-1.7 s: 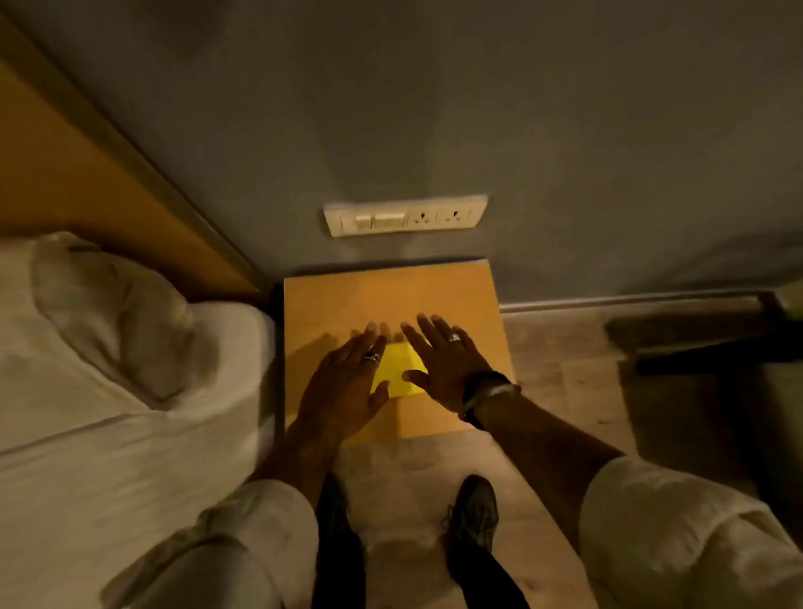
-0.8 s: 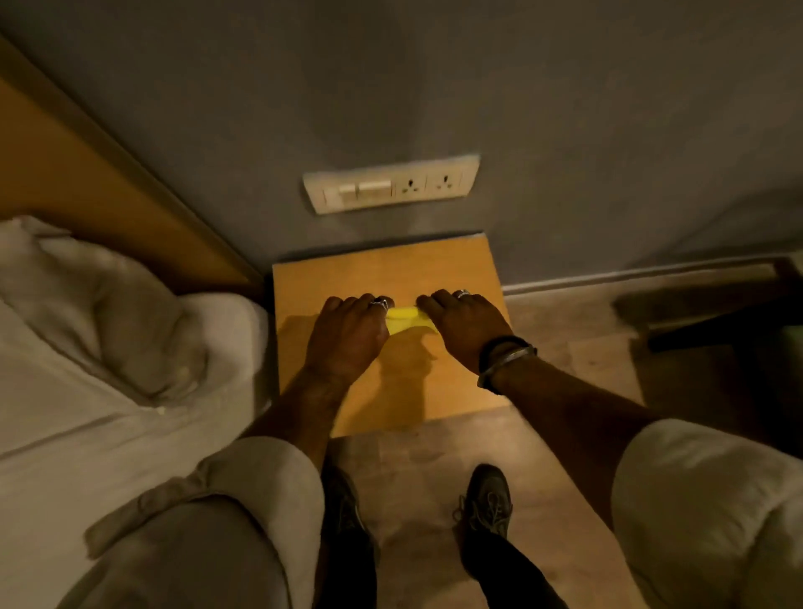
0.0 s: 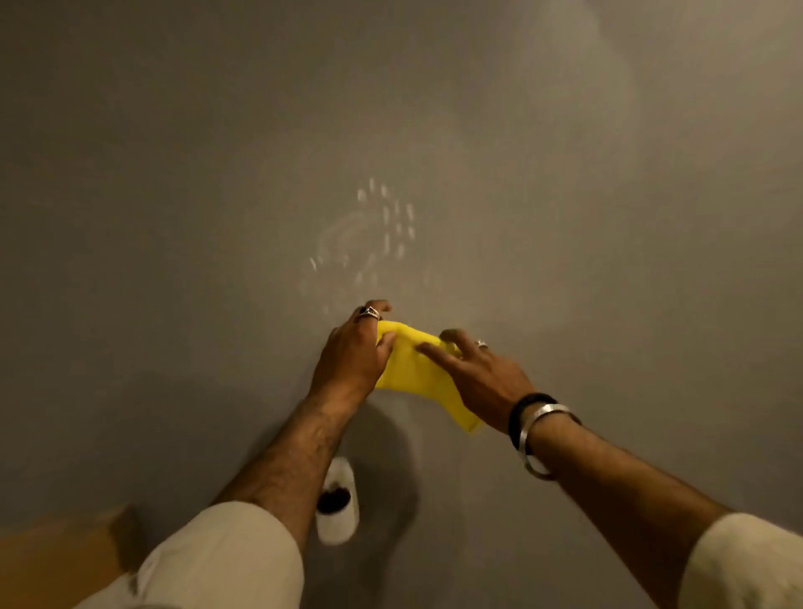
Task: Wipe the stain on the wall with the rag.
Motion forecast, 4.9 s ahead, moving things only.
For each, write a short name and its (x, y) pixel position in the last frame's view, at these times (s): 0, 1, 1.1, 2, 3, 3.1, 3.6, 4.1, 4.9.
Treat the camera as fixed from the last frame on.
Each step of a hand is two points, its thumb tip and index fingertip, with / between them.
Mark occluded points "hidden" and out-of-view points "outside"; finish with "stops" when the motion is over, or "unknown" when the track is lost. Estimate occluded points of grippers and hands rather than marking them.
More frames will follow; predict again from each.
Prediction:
yellow rag: (420, 368) (415, 302) (412, 298) (371, 328) (372, 277) (400, 298) (422, 247) (400, 272) (413, 254)
left hand: (389, 325)/(384, 299) (276, 277)/(254, 237) (275, 278)/(254, 237) (268, 285)/(254, 242) (267, 296)/(249, 246) stops
right hand: (457, 369)/(421, 337) (384, 292)/(397, 259) (381, 290)/(397, 257) (341, 326)/(336, 290) (347, 287)/(346, 250) (374, 299)/(375, 264) (387, 239)/(400, 200) (372, 274)/(371, 236) (384, 247)/(394, 208)

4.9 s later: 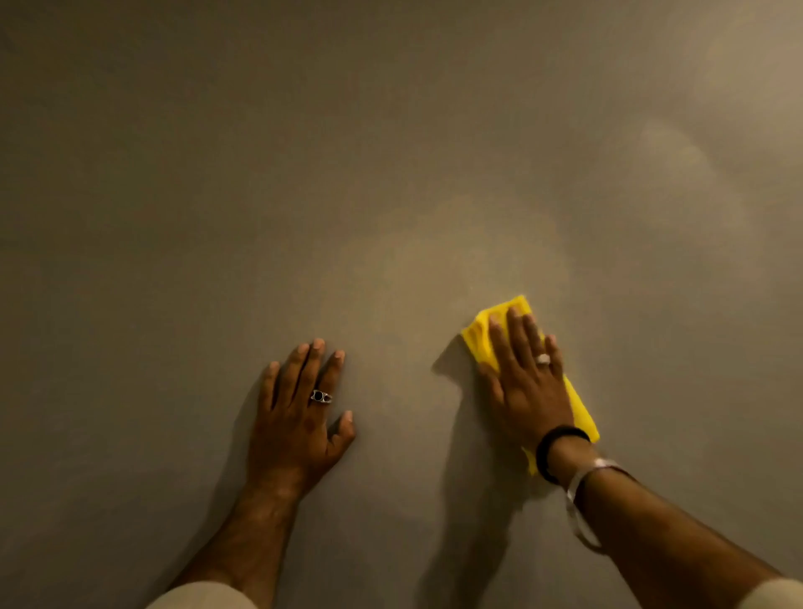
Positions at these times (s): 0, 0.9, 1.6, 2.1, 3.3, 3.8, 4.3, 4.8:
yellow rag: (529, 380) (472, 411) (402, 447) (408, 442) (480, 457) (520, 426) (473, 385) (467, 454)
left hand: (343, 412)/(333, 354) (326, 423)/(318, 362) (298, 434)/(291, 371) (296, 431)/(289, 369) (300, 432)/(290, 371) (354, 373)/(341, 327) (353, 372)/(342, 328) (410, 437)/(406, 424)
right hand: (487, 367)/(497, 323) (436, 389)/(444, 345) (365, 435)/(381, 388) (381, 430)/(404, 389) (448, 425)/(467, 382) (480, 420)/(482, 374) (428, 396)/(432, 348) (488, 463)/(498, 426)

